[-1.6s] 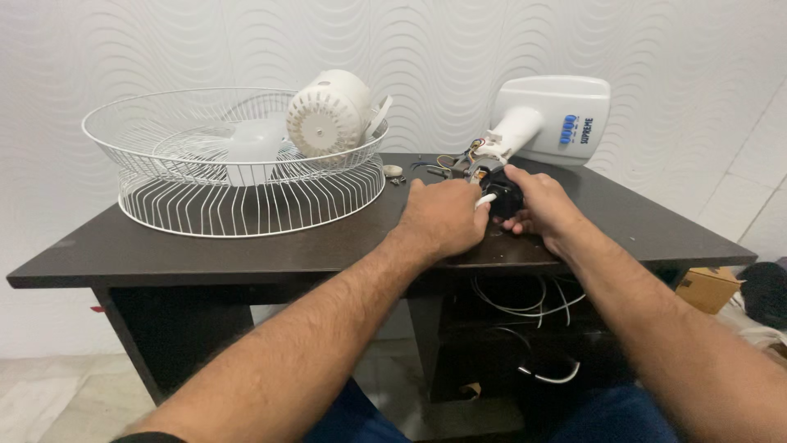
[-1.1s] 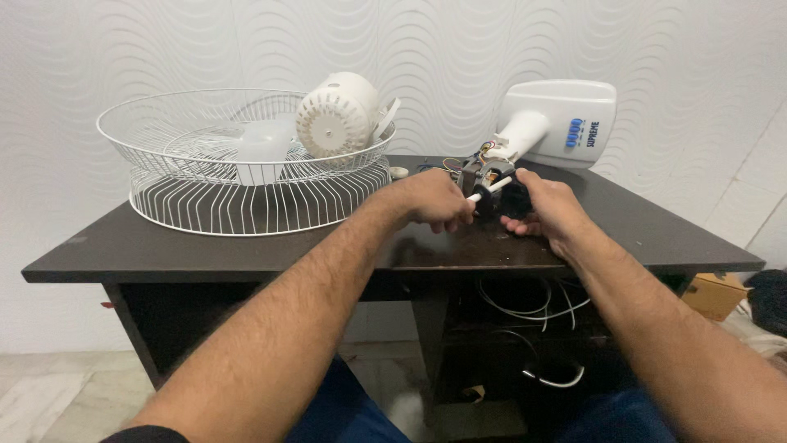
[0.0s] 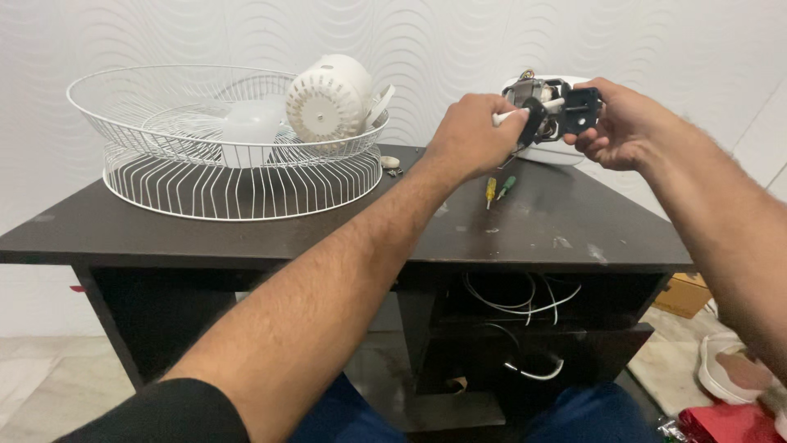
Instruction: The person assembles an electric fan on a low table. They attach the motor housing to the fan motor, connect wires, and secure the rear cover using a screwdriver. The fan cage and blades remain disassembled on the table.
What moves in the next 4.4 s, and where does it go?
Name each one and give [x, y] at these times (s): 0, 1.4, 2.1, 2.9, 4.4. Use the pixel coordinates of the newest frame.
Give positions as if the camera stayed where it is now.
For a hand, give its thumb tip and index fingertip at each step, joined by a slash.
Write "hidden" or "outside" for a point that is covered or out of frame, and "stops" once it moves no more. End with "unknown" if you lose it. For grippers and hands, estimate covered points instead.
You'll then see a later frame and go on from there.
white fan stand with exposed motor: [547, 113] [520, 120] stops
black gearbox cover with white pin: [531, 118] [522, 161] [520, 180] [523, 186] [510, 188]
left hand: [520, 115]/[515, 123] [514, 171]/[526, 184] [523, 194]/[511, 216] [539, 207]/[521, 153] [511, 211]/[513, 159]
right hand: [577, 88]/[569, 116] [531, 136]/[527, 155] [545, 148]/[521, 187] [562, 149]/[536, 176] [521, 208]/[543, 177]

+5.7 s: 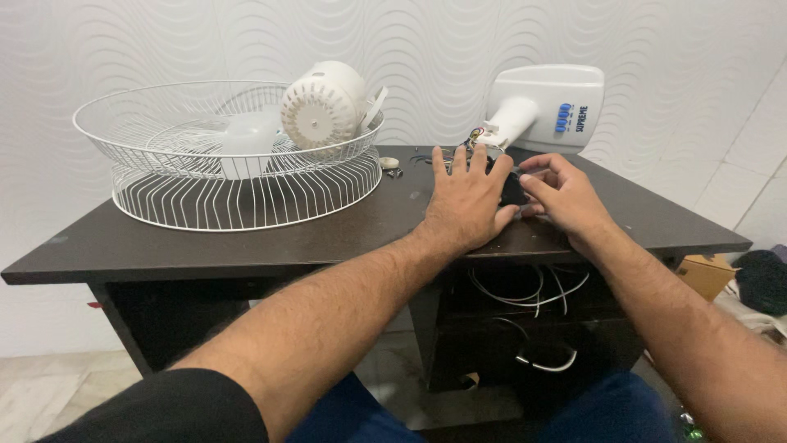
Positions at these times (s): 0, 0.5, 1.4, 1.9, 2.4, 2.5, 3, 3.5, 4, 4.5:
black gearbox cover with white pin: [513, 191] [516, 195] [507, 191] [505, 193] [501, 193] [500, 192] [495, 194] [496, 189] [500, 190] [491, 183]
left hand: [509, 213]/[501, 164] [508, 221]/[497, 180] [505, 224]/[497, 159] [500, 225]/[503, 160] [497, 223]/[496, 162] [495, 216]/[494, 158] [498, 211]/[466, 148] [491, 209]/[476, 181] [495, 210]/[487, 193] [489, 202]/[477, 193]
right hand: [524, 181]/[522, 170] [524, 184]/[522, 174] [504, 197]/[516, 169] [512, 196]/[522, 174] [501, 191]/[515, 188] [496, 187]/[507, 185] [490, 191]/[512, 182] [534, 148]/[511, 175] [515, 179]/[511, 177] [487, 192]/[518, 174]

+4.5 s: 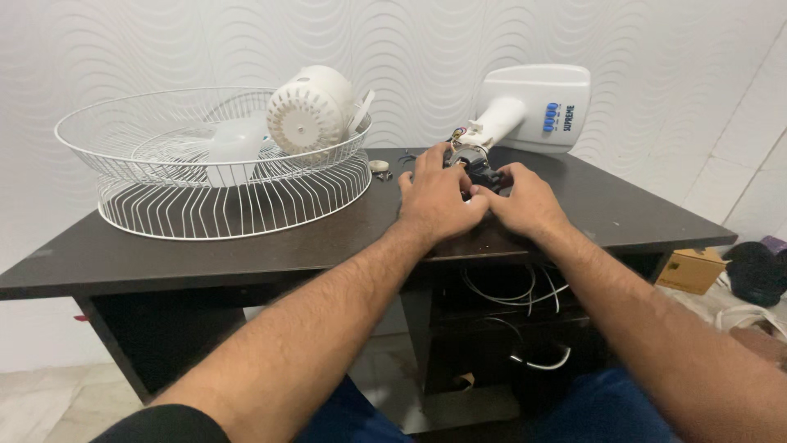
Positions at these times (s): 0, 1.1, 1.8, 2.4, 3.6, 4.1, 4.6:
black gearbox cover with white pin: [477, 183] [405, 171] [447, 189] [482, 200] [470, 203] stops
left hand: [476, 202]/[464, 193] [362, 126]/[358, 139] [373, 115]/[368, 120] [407, 191]/[404, 181] [390, 184]/[394, 163] [389, 173]/[390, 166] [393, 170]/[395, 153]
right hand: [474, 192]/[504, 174] [403, 160]/[424, 142] [449, 179]/[472, 163] [484, 190]/[507, 178] [471, 198]/[498, 189] stops

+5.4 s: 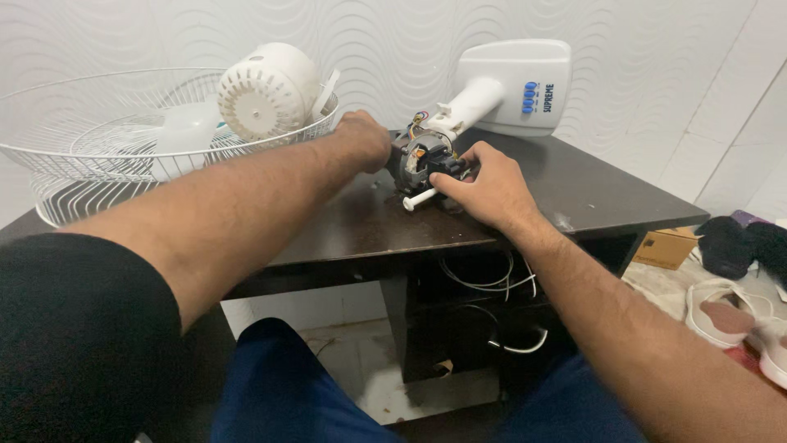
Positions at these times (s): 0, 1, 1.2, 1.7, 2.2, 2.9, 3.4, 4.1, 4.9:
small round white plastic gear: hidden hidden [482, 141] [481, 159] [468, 159] [475, 152] [465, 157] [462, 159] [459, 160]
left hand: [366, 164]/[370, 153] [480, 132]/[462, 94] [468, 136]/[459, 105] [439, 181]/[446, 156] [433, 175]/[446, 156] stops
right hand: [436, 182]/[464, 171] [481, 153]/[484, 106] [479, 148]/[477, 136] [487, 160]/[484, 153] [468, 164]/[462, 158] [470, 155]/[477, 138] [478, 160]/[465, 147] [473, 145]/[469, 152] [464, 150]/[463, 166]

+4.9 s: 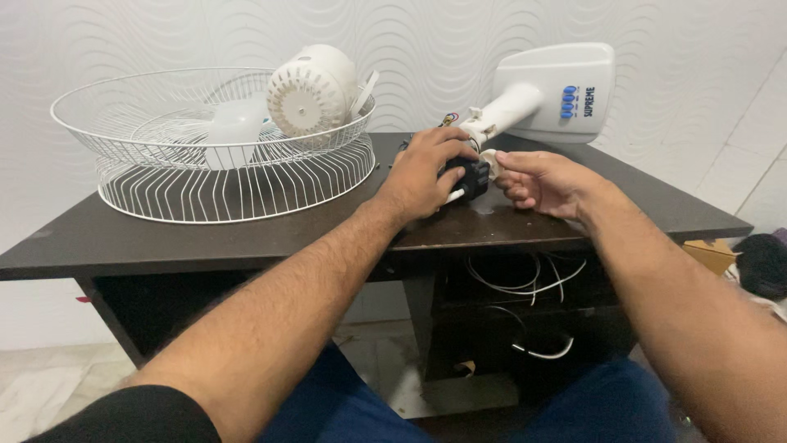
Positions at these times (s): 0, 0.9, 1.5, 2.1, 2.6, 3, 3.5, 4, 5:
white fan stand with exposed motor: [508, 110] [508, 110] [508, 110] [508, 110] [508, 110] [508, 110] [508, 110] [523, 109] [568, 130]
small round white plastic gear: [491, 164] [492, 164] [494, 167] [494, 167] [494, 167] [494, 167] [494, 167] [503, 163] [425, 149]
small metal screw: hidden hidden hidden hidden hidden hidden [510, 137] [540, 144] hidden
left hand: [462, 177]/[474, 159] [456, 170]/[472, 152] [406, 171]/[400, 163] [399, 169]/[401, 158] [399, 158]/[401, 147] [471, 106]/[475, 75] [502, 131]/[506, 100] [514, 180]/[496, 145] [430, 170]/[432, 120]
right hand: [497, 154]/[493, 170] [513, 133]/[499, 160] [501, 143]/[490, 165] [506, 140]/[491, 165] [523, 132]/[498, 159] [499, 162]/[512, 133] [514, 144]/[518, 139] [548, 139]/[547, 140] [589, 86]/[590, 80]

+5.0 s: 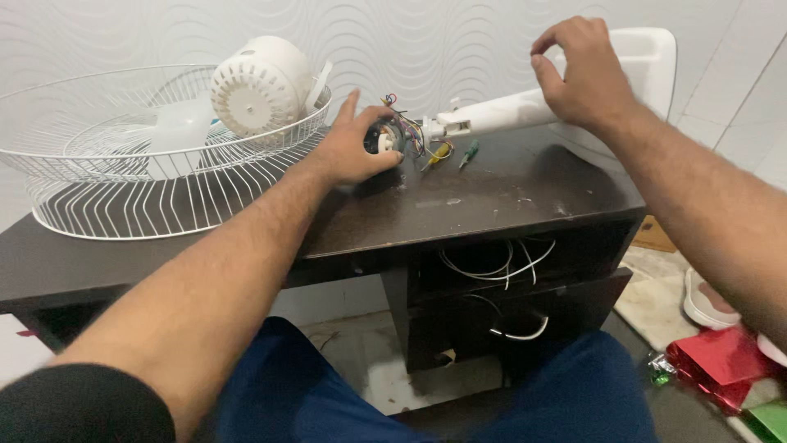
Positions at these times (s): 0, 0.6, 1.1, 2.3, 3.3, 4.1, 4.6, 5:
right hand: [540, 65]/[541, 59] [535, 91]/[538, 82] [404, 135]/[400, 131] [399, 139]/[398, 137] [394, 139]/[399, 139] [387, 131]/[398, 144] [483, 159]/[466, 149] [456, 169]/[436, 152]

